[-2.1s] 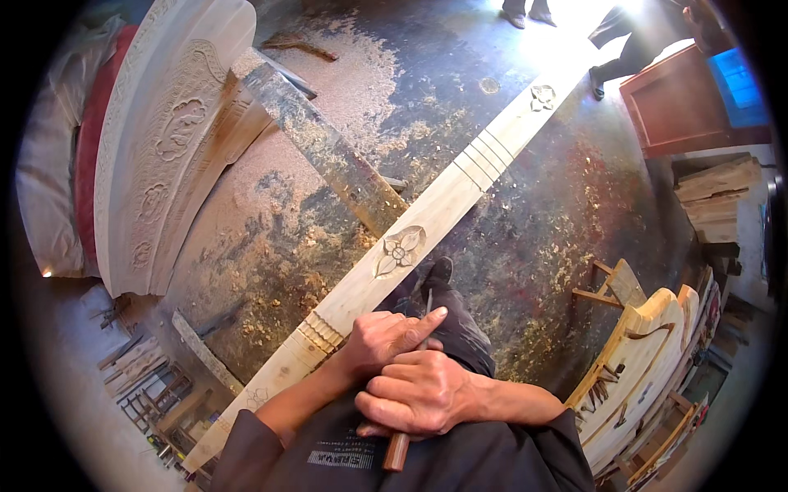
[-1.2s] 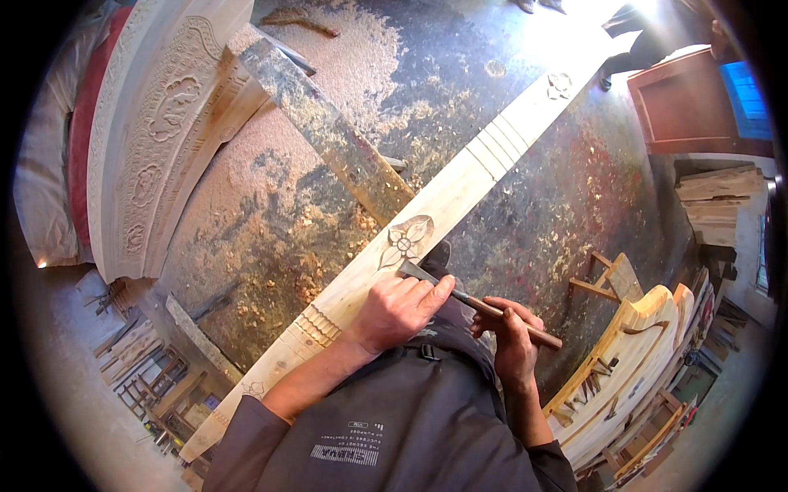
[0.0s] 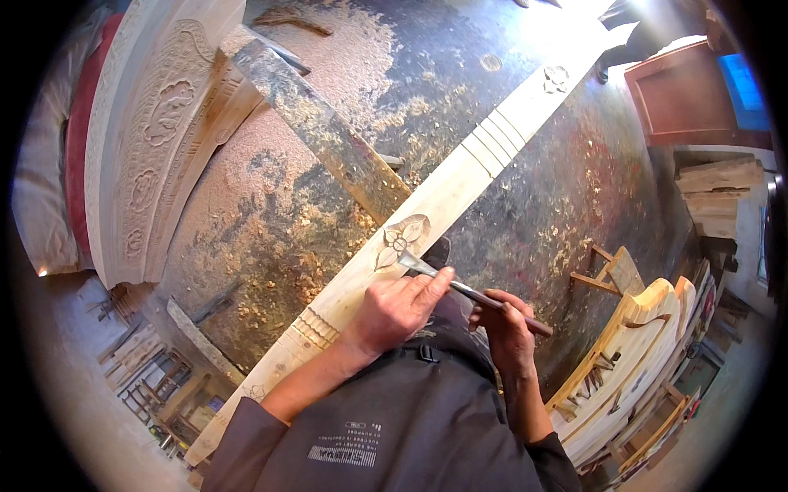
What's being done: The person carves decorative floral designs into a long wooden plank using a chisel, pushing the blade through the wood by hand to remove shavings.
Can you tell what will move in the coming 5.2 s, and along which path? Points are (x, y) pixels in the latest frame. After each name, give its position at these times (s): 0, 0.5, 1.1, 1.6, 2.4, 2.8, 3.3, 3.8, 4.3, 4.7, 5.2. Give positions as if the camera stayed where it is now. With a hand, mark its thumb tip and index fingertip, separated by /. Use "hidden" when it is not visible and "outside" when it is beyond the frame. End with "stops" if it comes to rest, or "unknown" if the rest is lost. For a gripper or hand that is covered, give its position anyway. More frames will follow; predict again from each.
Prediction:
wood-handled chisel: (474, 294) (475, 301) (471, 295) (473, 303) (468, 296) (469, 299) (492, 303) (484, 306) (472, 303) (471, 295) (498, 236)
long pale wooden plank with carved flowers: (419, 223) (419, 223) (419, 223) (419, 223) (419, 223) (419, 223) (418, 215) (418, 209) (417, 206) (421, 202) (426, 203)
left hand: (440, 289)/(452, 270) (435, 295)/(449, 275) (434, 290)/(446, 270) (436, 296)/(451, 278) (437, 293)/(451, 274) (435, 295)/(448, 278) (434, 315)/(447, 294) (439, 315)/(445, 296) (424, 299)/(433, 272) (432, 300)/(436, 263) (462, 270)/(458, 222)
right hand: (508, 304)/(485, 293) (507, 308)/(483, 298) (505, 301)/(481, 291) (504, 309)/(481, 299) (503, 303)/(478, 296) (501, 307)/(476, 298) (531, 308)/(509, 299) (521, 306)/(500, 300) (514, 316)/(486, 302) (520, 295)/(487, 295) (544, 210)/(507, 232)

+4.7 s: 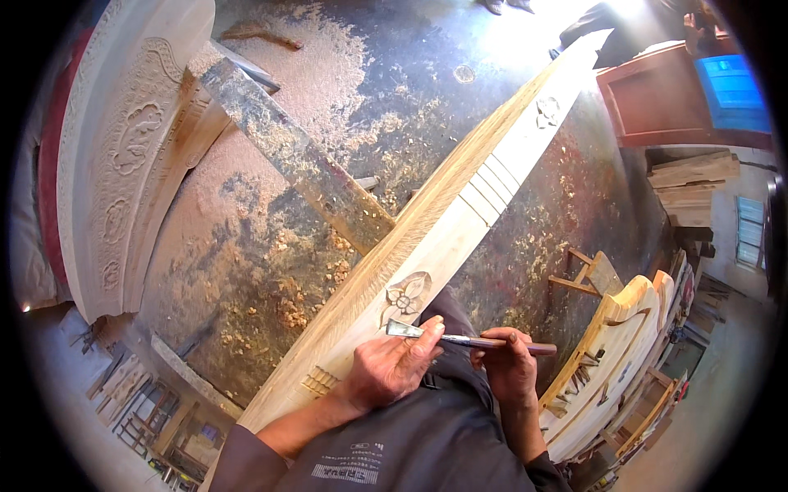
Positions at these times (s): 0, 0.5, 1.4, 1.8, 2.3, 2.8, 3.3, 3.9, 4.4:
wood-handled chisel: (470, 341) (493, 284) (480, 265) (483, 261) (476, 259) (491, 304) (489, 308) (482, 328) (475, 336)
left hand: (434, 348)/(439, 320) (460, 316)/(456, 274) (458, 305)/(459, 266) (456, 312)/(455, 264) (459, 310)/(457, 257) (459, 313)/(458, 273) (458, 318)/(456, 280) (436, 315)/(440, 292) (431, 327)/(444, 296)
right hand: (516, 334)/(483, 335) (538, 256)/(500, 276) (512, 245)/(490, 257) (508, 240)/(490, 250) (502, 229)/(484, 247) (526, 304)/(505, 292) (522, 307)/(502, 295) (502, 337)/(488, 313) (497, 350)/(486, 323)

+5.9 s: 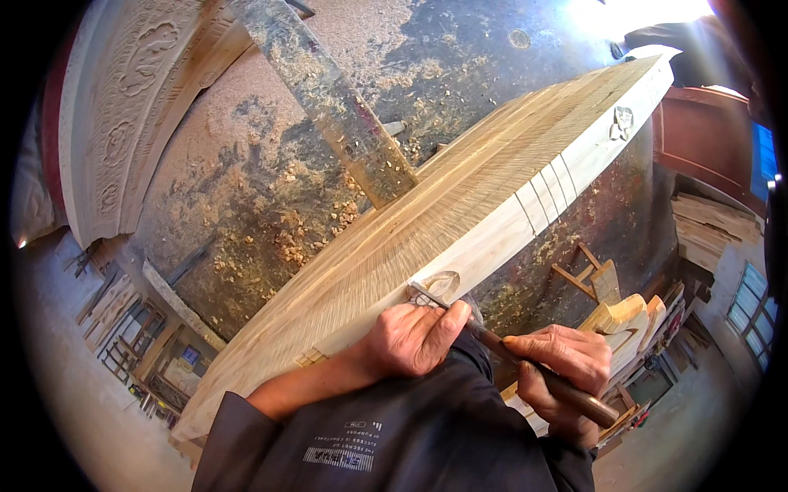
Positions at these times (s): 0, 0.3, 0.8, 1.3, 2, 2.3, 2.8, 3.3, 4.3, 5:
wood-handled chisel: (502, 348) (487, 357) (523, 334) (523, 297) (521, 310) (518, 291) (517, 286) (541, 305) (556, 279) (320, 235)
long pale wooden plank with carved flowers: (443, 234) (443, 234) (443, 234) (443, 234) (443, 234) (443, 234) (443, 234) (443, 234) (454, 237) (462, 249)
left hand: (456, 318)/(464, 298) (452, 322)/(458, 304) (464, 324)/(496, 295) (469, 307)/(494, 275) (469, 315)/(490, 283) (473, 310)/(490, 272) (478, 311)/(499, 276) (453, 346)/(468, 334) (442, 362)/(436, 313) (369, 334)/(343, 235)
right hand: (520, 365)/(516, 341) (508, 373)/(494, 357) (544, 360)/(543, 333) (562, 296)/(536, 289) (549, 312)/(536, 301) (550, 287)/(532, 283) (558, 274)/(534, 276) (587, 295)/(565, 301) (507, 311)/(520, 259) (263, 226)/(273, 206)

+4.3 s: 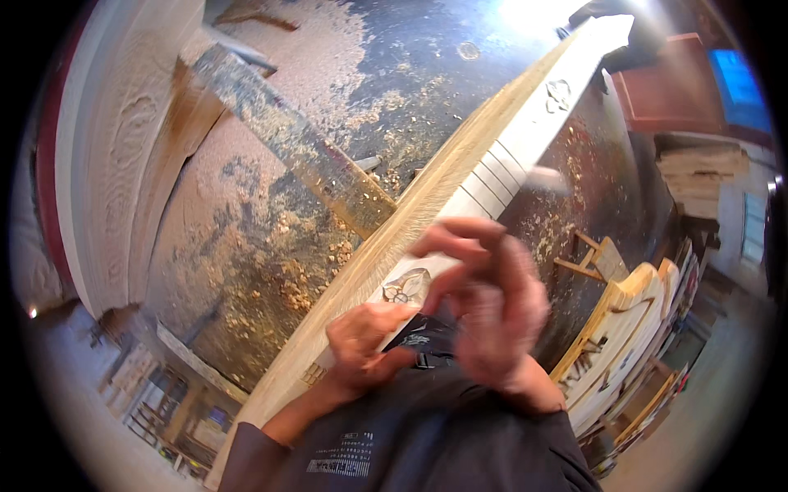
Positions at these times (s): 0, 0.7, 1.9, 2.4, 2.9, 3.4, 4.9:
wood-handled chisel: (486, 240) (296, 257) (300, 255) (296, 262) (294, 262) (300, 253) (307, 237)
left hand: (424, 352)/(411, 309) (344, 329)/(321, 258) (352, 319)/(326, 264) (355, 343)/(325, 268) (358, 335)/(320, 272) (355, 317)/(321, 267) (350, 323)/(326, 264)
right hand: (451, 281)/(444, 230) (250, 258)/(255, 239) (260, 256)/(258, 230) (254, 264)/(252, 241) (256, 265)/(252, 238) (263, 253)/(262, 225) (271, 236)/(271, 205)

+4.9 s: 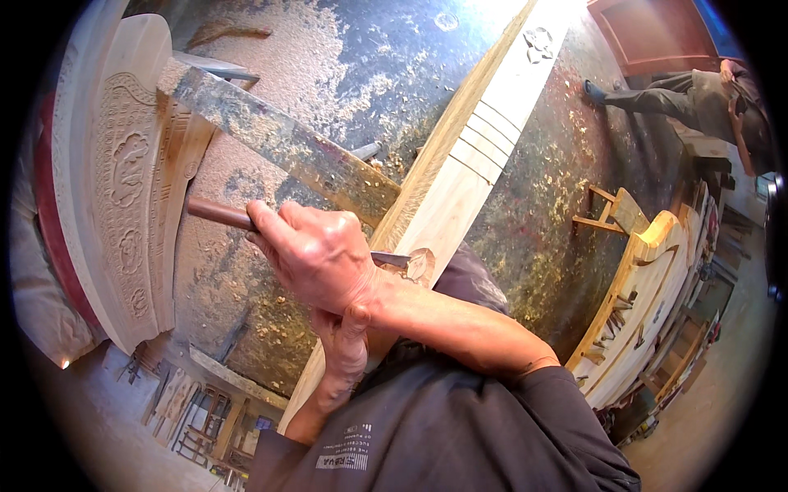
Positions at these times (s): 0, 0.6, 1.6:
wood-handled chisel: (299, 236) (293, 262) (301, 261)
left hand: (355, 317)/(329, 259) (289, 336)/(304, 267) (300, 313)/(311, 246)
right hand: (263, 241)/(256, 210) (269, 291)/(245, 240) (277, 273)/(253, 238)

